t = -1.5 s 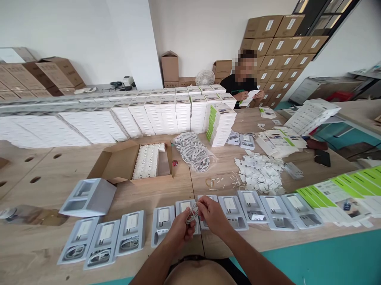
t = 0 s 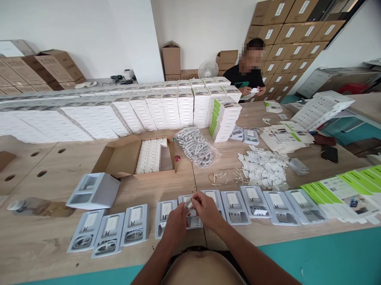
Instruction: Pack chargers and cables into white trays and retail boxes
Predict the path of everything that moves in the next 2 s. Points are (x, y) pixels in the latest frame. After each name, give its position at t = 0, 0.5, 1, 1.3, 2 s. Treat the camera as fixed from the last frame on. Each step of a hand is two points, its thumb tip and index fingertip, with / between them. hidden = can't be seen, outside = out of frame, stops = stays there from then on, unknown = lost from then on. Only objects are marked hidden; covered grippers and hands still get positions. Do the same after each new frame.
coiled white cable: (189, 203) (186, 213) (172, 228) (173, 217) (174, 214)
left hand: (189, 207)/(191, 212) (185, 213)/(188, 218) (160, 236)/(164, 227) (162, 241)/(164, 222) (164, 230)/(167, 230)
right hand: (194, 199)/(193, 203) (192, 213)/(192, 205) (181, 227)/(178, 228) (180, 217)/(179, 216) (180, 214)/(178, 214)

